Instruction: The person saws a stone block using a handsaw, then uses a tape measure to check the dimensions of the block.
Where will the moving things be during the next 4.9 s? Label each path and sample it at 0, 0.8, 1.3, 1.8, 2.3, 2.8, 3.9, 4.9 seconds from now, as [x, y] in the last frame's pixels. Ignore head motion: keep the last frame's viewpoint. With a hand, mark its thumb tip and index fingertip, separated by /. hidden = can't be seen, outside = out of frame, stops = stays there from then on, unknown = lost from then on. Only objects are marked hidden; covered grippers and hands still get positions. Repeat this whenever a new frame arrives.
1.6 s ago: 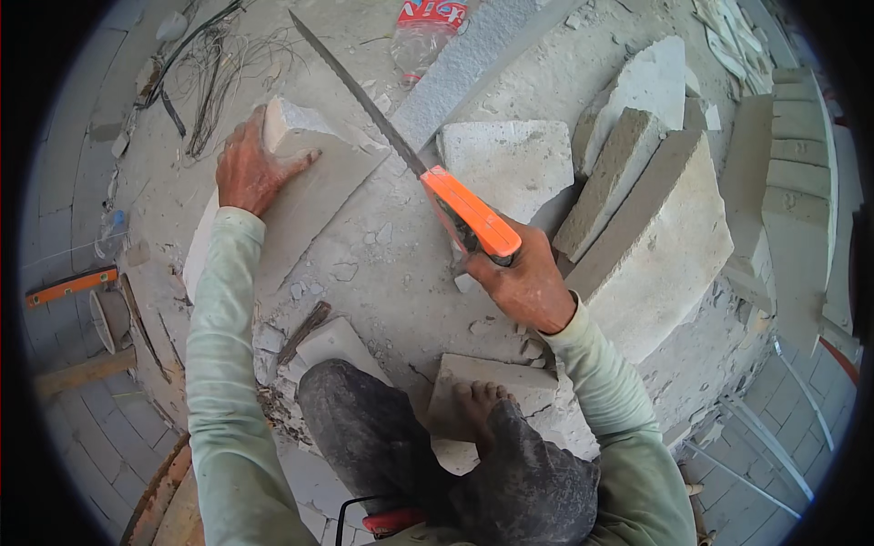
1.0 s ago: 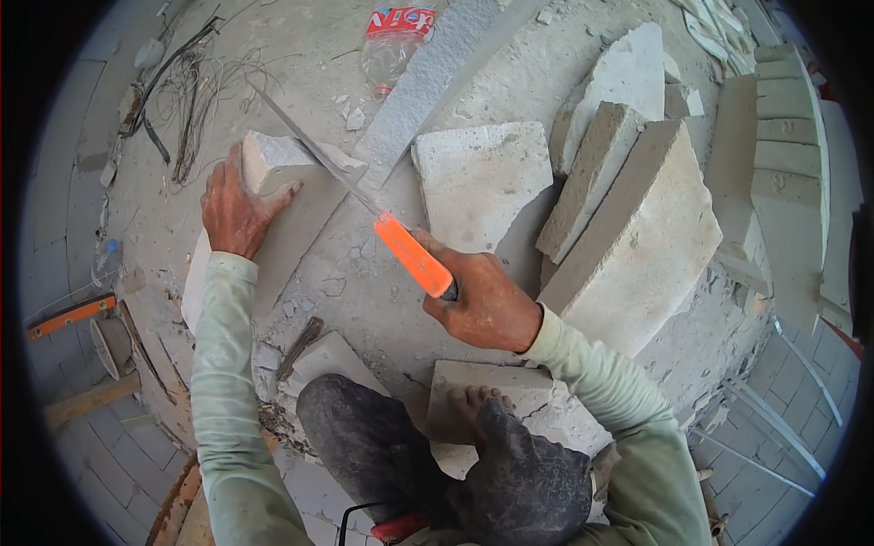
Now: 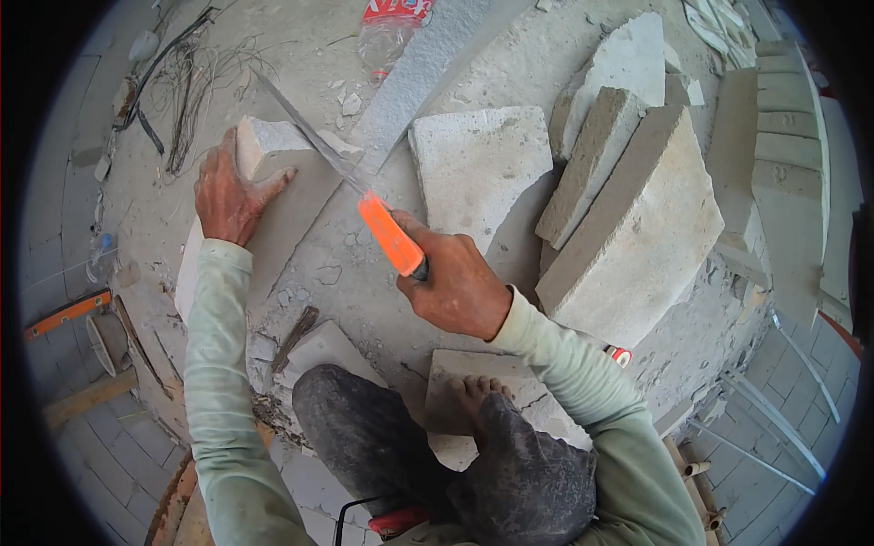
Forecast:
handsaw with orange handle: [352, 182] [360, 191] [369, 218] [417, 265] [383, 220] [361, 198] [387, 227] [402, 252]
large pale stone block: [270, 221] [268, 212] [259, 222] [256, 218] [257, 215] [263, 212] [255, 201] [255, 203]
left hand: [283, 172]/[232, 128] [275, 162]/[225, 118] [263, 170]/[214, 127] [259, 167]/[211, 123] [264, 166]/[215, 119] [263, 157]/[221, 113] [249, 139]/[226, 103] [248, 131]/[227, 100]
right hand: [415, 273]/[397, 210] [420, 275]/[408, 221] [435, 305]/[425, 251] [502, 366]/[492, 317] [457, 313]/[446, 257] [435, 286]/[420, 238] [466, 317]/[452, 270] [475, 353]/[468, 305]

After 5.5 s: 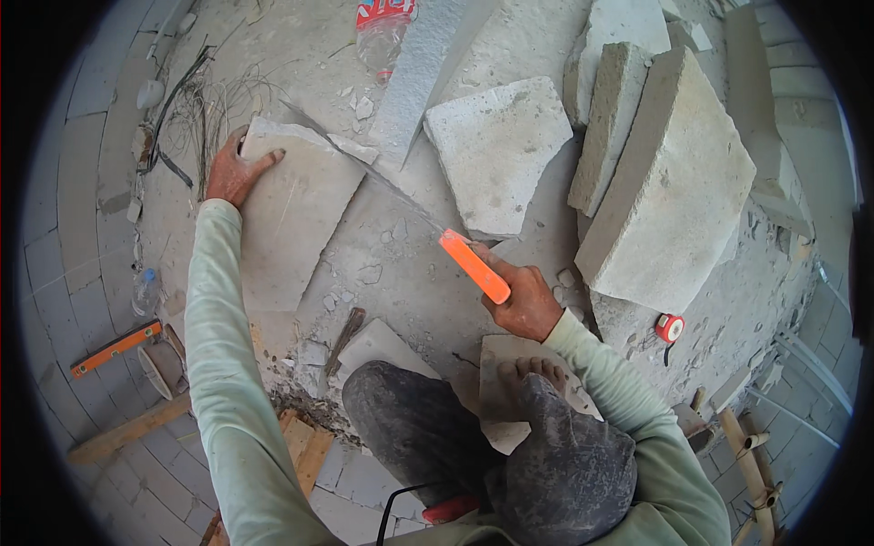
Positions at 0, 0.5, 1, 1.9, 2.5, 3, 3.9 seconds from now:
handsaw with orange handle: [414, 206] [442, 241] [440, 233] [455, 241] [475, 255] [511, 296] [488, 257]
large pale stone block: [292, 210] [285, 212] [284, 213] [286, 214] [291, 218] [285, 243] [318, 239]
left hand: [276, 151]/[250, 125] [269, 150]/[241, 125] [270, 155]/[239, 128] [284, 162]/[239, 134] [289, 169]/[242, 136] [286, 223]/[219, 192] [225, 239]/[228, 233]
right hand: [500, 299]/[482, 252] [528, 333]/[518, 289] [529, 332]/[518, 286] [547, 334]/[532, 295] [572, 359]/[563, 319] [583, 394]/[583, 356] [500, 400]/[506, 382]

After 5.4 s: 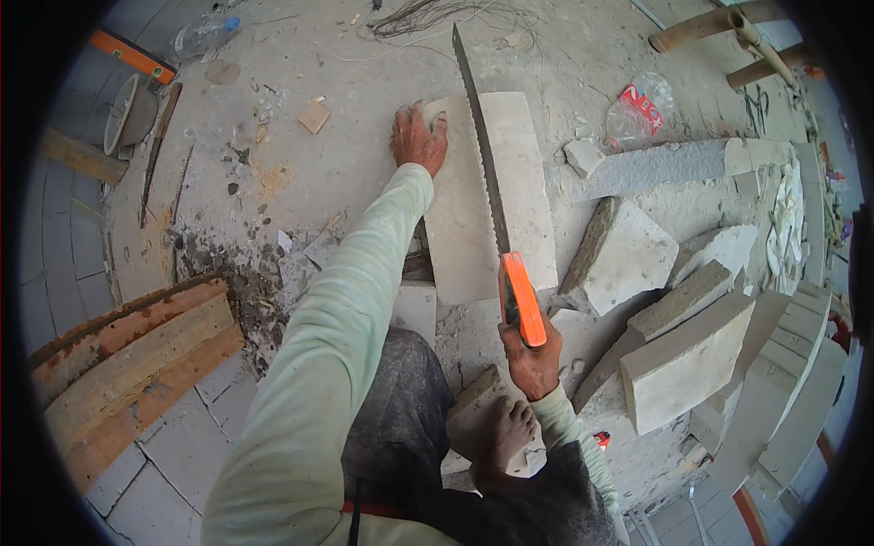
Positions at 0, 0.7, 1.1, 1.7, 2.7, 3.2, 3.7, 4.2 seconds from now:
handsaw with orange handle: [496, 205] [493, 178] [494, 194] [486, 205] [495, 203] [494, 210] [493, 194] [499, 203]
right hand: [505, 323]/[513, 320] [510, 286]/[515, 278] [509, 315]/[514, 296] [505, 331]/[514, 282] [508, 314]/[516, 310] [511, 322]/[519, 319] [511, 307]/[522, 256] [513, 318]/[526, 271]

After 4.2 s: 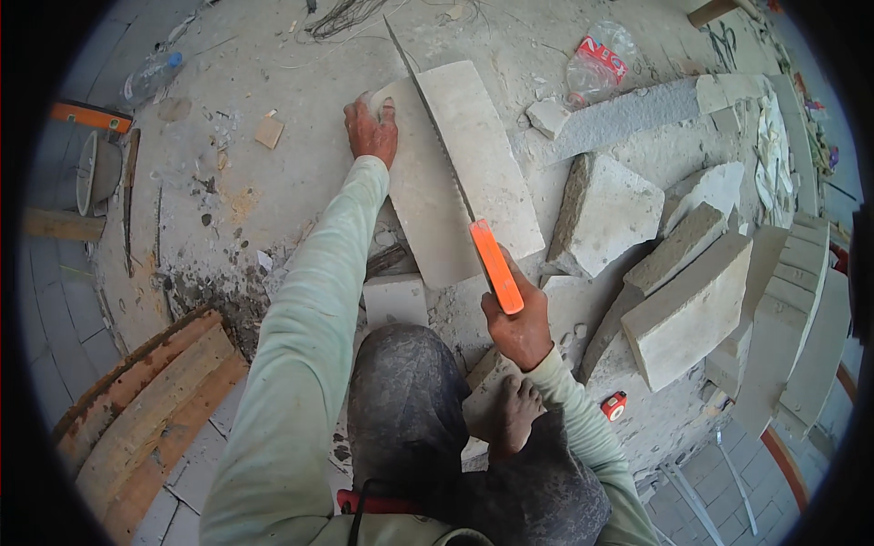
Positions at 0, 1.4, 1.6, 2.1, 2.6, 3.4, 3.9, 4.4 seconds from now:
handsaw with orange handle: [457, 182] [497, 156] [470, 158] [437, 143] [458, 188] [462, 197] [455, 174] [453, 172]
left hand: [389, 100]/[368, 91] [357, 106]/[348, 99] [362, 107]/[355, 101] [371, 100]/[354, 104] [385, 99]/[352, 102] stops
right hand: [494, 295]/[499, 244] [526, 299]/[533, 295] [507, 279]/[513, 277] [479, 257]/[478, 209] [505, 305]/[505, 287] [498, 316]/[503, 286] [488, 277]/[495, 272] [488, 267]/[495, 269]

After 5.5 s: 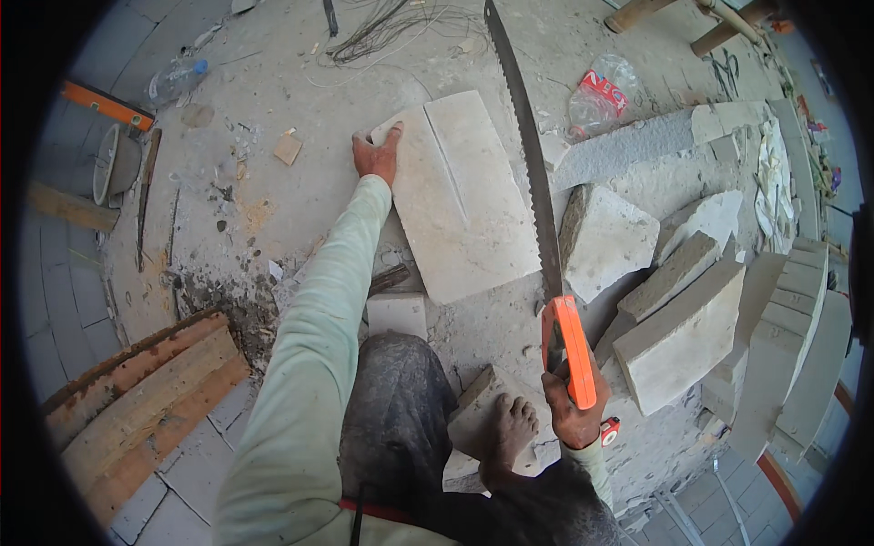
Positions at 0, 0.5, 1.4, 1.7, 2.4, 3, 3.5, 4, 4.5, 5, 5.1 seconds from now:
handsaw with orange handle: [544, 225] [545, 258] [556, 294] [567, 302] [570, 212] [576, 207] [551, 165] [586, 109] [431, 92] [442, 161] [456, 186]
large pale stone block: [457, 195] [438, 193] [502, 224] [582, 195] [406, 116] [416, 105] [405, 115] [424, 111] [405, 103] stops
left hand: [400, 121]/[369, 125] [379, 96]/[367, 122] [473, 155]/[435, 108] [553, 207]/[529, 63] [356, 146]/[314, 55] [405, 114]/[352, 53] [398, 110]/[349, 47] [406, 114]/[363, 40] [386, 90]/[337, 19] [369, 100]/[292, 53] [371, 110]/[312, 58]
right hand: [551, 372]/[561, 349] [546, 380]/[557, 351] [542, 413]/[547, 413] [533, 424]/[540, 418] [579, 378]/[615, 329] [612, 395]/[647, 358] [601, 359]/[634, 304] [618, 360]/[646, 283] [513, 315]/[519, 264] [555, 387]/[568, 296] [558, 408]/[573, 331]

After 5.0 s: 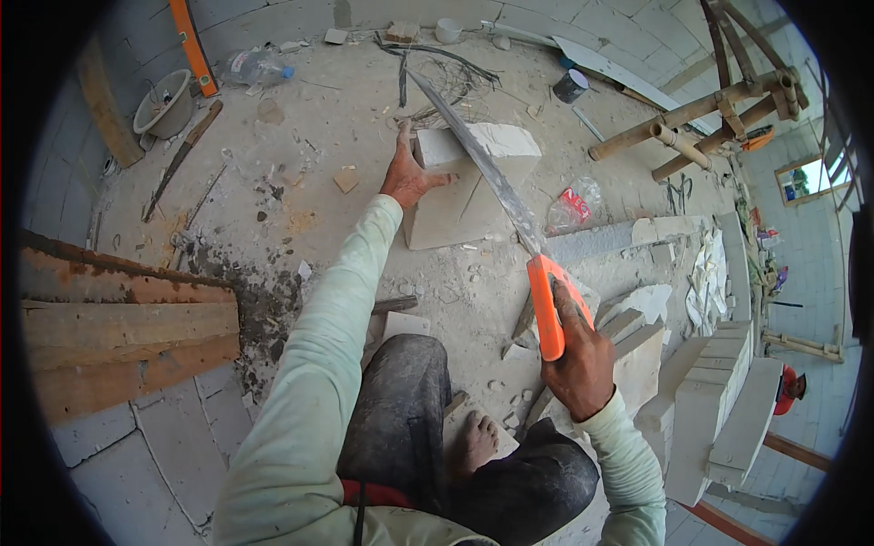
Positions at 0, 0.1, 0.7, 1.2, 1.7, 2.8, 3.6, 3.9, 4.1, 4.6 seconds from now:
handsaw with orange handle: [520, 218] [524, 230] [514, 230] [517, 229] [523, 214] [556, 197] [509, 218] stops
left hand: [455, 176]/[412, 120] [455, 182]/[421, 130] [452, 193]/[428, 143] [448, 184]/[421, 139] [455, 193]/[427, 151] [454, 201]/[417, 143] [451, 179]/[427, 126] [453, 162]/[427, 124] [450, 131]/[432, 126] [452, 126]/[437, 132]
right hand: [549, 340]/[564, 277] [550, 354]/[567, 289] [537, 353]/[546, 293] [538, 346]/[547, 291] [541, 330]/[556, 272] [568, 311]/[574, 276] [529, 316]/[540, 272] [525, 312]/[537, 268] [522, 315]/[537, 270] [523, 322]/[538, 278]

